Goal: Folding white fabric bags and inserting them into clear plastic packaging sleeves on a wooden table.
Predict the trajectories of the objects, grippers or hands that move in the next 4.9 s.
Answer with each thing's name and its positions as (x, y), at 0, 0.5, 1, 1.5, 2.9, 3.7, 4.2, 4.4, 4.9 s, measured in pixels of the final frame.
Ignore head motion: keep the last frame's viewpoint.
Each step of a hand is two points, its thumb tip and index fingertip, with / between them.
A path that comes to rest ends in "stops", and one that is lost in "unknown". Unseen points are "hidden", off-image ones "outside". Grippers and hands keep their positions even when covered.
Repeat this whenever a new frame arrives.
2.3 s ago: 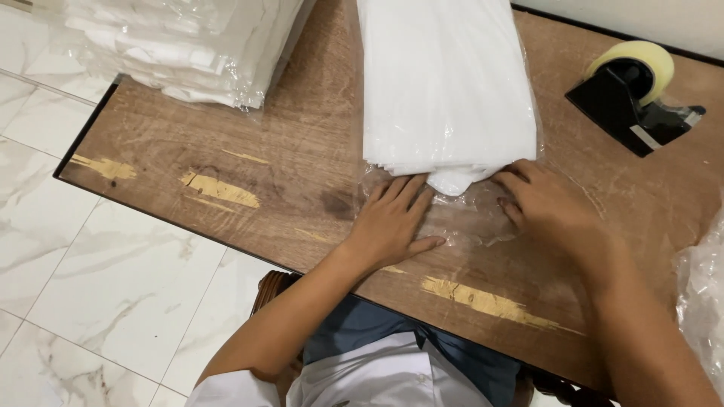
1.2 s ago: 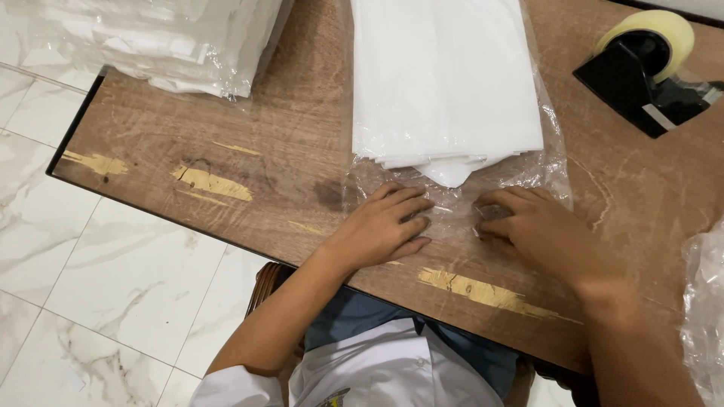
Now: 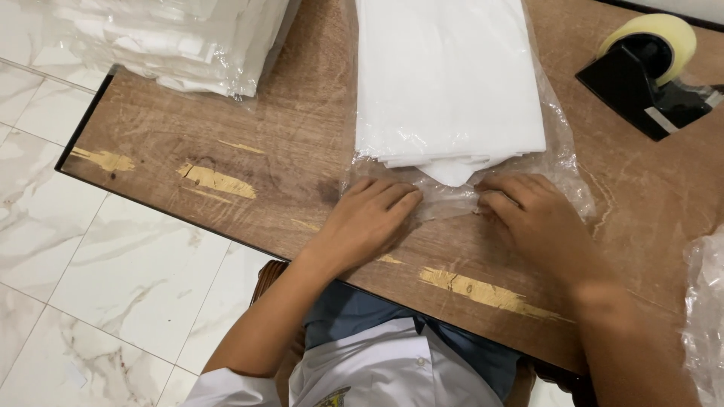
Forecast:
left hand: (410, 218)/(418, 194) (372, 213)/(382, 185) (371, 212)/(367, 184) (348, 182)/(365, 174) (374, 195)/(375, 185) (349, 175)/(356, 167) (344, 171)/(353, 163) (343, 171)/(349, 163) (349, 174)/(341, 172)
right hand: (484, 216)/(480, 194) (485, 197)/(485, 190) (490, 193)/(490, 183) (489, 205)/(489, 193) (491, 188)/(495, 183) (570, 239)/(537, 189) (550, 190)/(540, 187) (555, 174)/(545, 170) (555, 165)/(548, 156)

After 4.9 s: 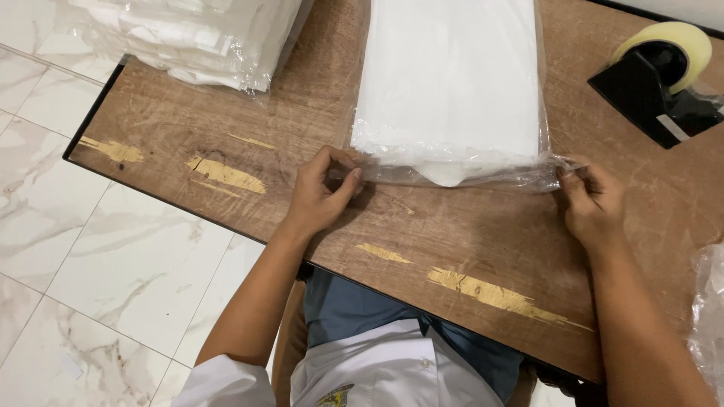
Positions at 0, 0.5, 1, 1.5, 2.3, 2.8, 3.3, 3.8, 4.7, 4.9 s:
left hand: (362, 171)/(354, 169) (368, 168)/(371, 163) (364, 157)/(367, 156) (370, 153)/(372, 157) (374, 160)/(375, 159) (367, 154)/(367, 158) (374, 153)/(378, 152) (376, 147)/(375, 149) (373, 151)/(379, 131) (382, 153)/(406, 142)
right hand: (565, 169)/(558, 160) (570, 166)/(561, 163) (569, 160)/(562, 152) (570, 158)/(561, 152) (585, 165)/(577, 165) (535, 173)/(560, 181) (544, 156)/(551, 170) (529, 163)/(541, 166) (531, 157)/(578, 129) (531, 156)/(550, 148)

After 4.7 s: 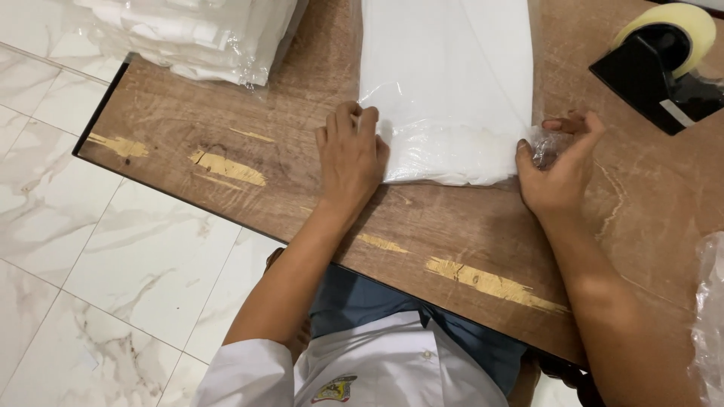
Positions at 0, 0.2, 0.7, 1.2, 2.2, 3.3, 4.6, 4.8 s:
white fabric bags in clear plastic sleeve: (447, 75) (447, 73) (446, 68) (446, 62) (453, 49) (453, 50) (440, 49) (437, 49)
black tape dispenser with tape roll: (658, 70) (658, 70) (658, 70) (658, 70) (658, 70) (625, 63) (619, 60) (619, 60)
strip of clear tape: hidden hidden hidden hidden hidden (700, 86) (485, 118) (449, 131)
left hand: (368, 141)/(372, 120) (377, 142)/(399, 130) (401, 140)/(433, 128) (408, 154)/(434, 124) (412, 146)/(436, 115) (411, 147)/(435, 117) (407, 145)/(428, 113) (406, 146)/(428, 114)
right hand: (526, 143)/(572, 113) (526, 143)/(545, 134) (523, 144)/(532, 142) (527, 143)/(533, 142) (680, 61)/(671, 82) (719, 78)/(694, 95) (496, 125)/(485, 110) (457, 137)/(450, 123)

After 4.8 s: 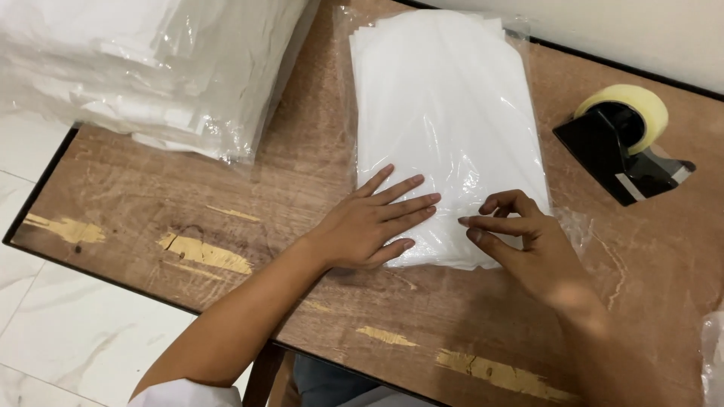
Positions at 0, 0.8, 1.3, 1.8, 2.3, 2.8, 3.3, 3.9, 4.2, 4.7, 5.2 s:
strip of clear tape: (463, 226) (466, 209) (464, 203) hidden hidden hidden hidden hidden hidden hidden hidden
strip of clear tape: hidden hidden hidden hidden hidden hidden hidden (693, 181) (687, 188) (612, 240) (530, 211)
right hand: (472, 235)/(462, 217) (473, 214)/(473, 200) (466, 204)/(480, 186) (468, 179)/(509, 155) (693, 144)/(701, 143) (663, 153)/(656, 157) (679, 147)/(673, 163) (708, 185)/(691, 188) (698, 188)/(703, 197) (631, 243)/(623, 229) (528, 220)/(531, 206)

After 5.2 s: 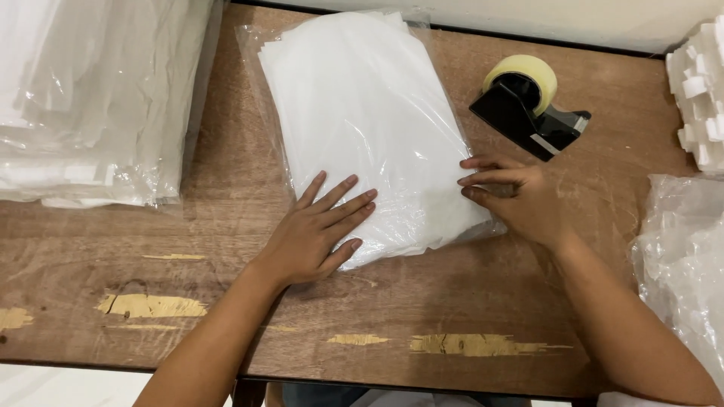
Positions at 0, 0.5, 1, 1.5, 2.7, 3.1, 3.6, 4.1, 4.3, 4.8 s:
white fabric bags in clear plastic sleeve: (369, 139) (365, 137) (363, 136) (367, 138) (377, 138) (376, 139) (375, 139) (362, 144) (356, 145) (343, 151)
strip of clear tape: (462, 187) (460, 184) (451, 172) hidden hidden hidden hidden hidden hidden hidden
strip of clear tape: hidden hidden hidden hidden hidden (595, 121) (607, 134) (510, 158) (422, 191) (349, 205)
left hand: (362, 241)/(378, 209) (362, 240)/(378, 206) (362, 240)/(376, 205) (363, 240)/(379, 207) (364, 240)/(381, 202) (364, 240)/(380, 203) (364, 242)/(380, 203) (315, 228)/(308, 196) (302, 241)/(292, 214) (277, 252)/(278, 224)
right hand: (462, 195)/(461, 182) (459, 190)/(482, 130) (455, 170)/(485, 141) (446, 173)/(482, 126) (574, 97)/(572, 112) (604, 118)/(593, 129) (608, 135)/(608, 138) (512, 171)/(516, 155) (432, 200)/(427, 158) (358, 210)/(349, 207)

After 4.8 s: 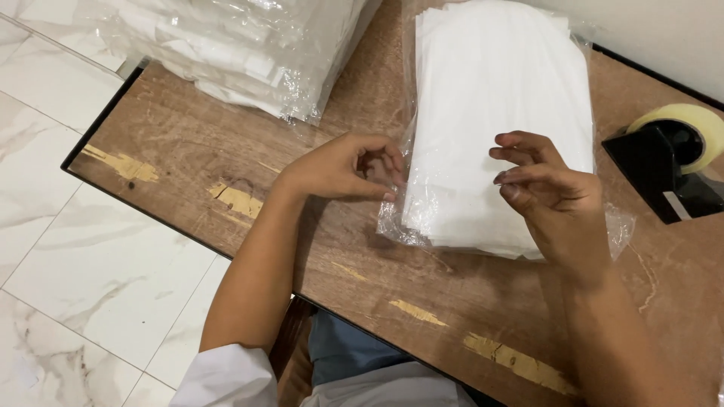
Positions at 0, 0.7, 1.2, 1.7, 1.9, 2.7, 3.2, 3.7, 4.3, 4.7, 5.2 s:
strip of clear tape: (497, 181) (410, 192) (423, 203) (436, 190) (459, 172) (428, 191) (423, 186) (427, 182) (423, 175) (430, 168) hidden
left hand: (394, 201)/(404, 177) (417, 180)/(408, 166) (410, 200)/(433, 185) (414, 207)/(414, 188) (411, 203)/(407, 188) (418, 211)/(409, 187) (425, 202)/(408, 181) (427, 189)/(401, 169) (420, 187)/(400, 171) (421, 193)/(420, 181) (426, 200)/(434, 170)
right hand: (501, 189)/(498, 182) (417, 201)/(464, 129) (441, 212)/(458, 130) (447, 203)/(452, 142) (462, 185)/(456, 159) (436, 205)/(432, 185) (436, 195)/(445, 154) (434, 191)/(447, 158) (440, 186)/(432, 179) (440, 186)/(436, 161) (553, 186)/(557, 161)

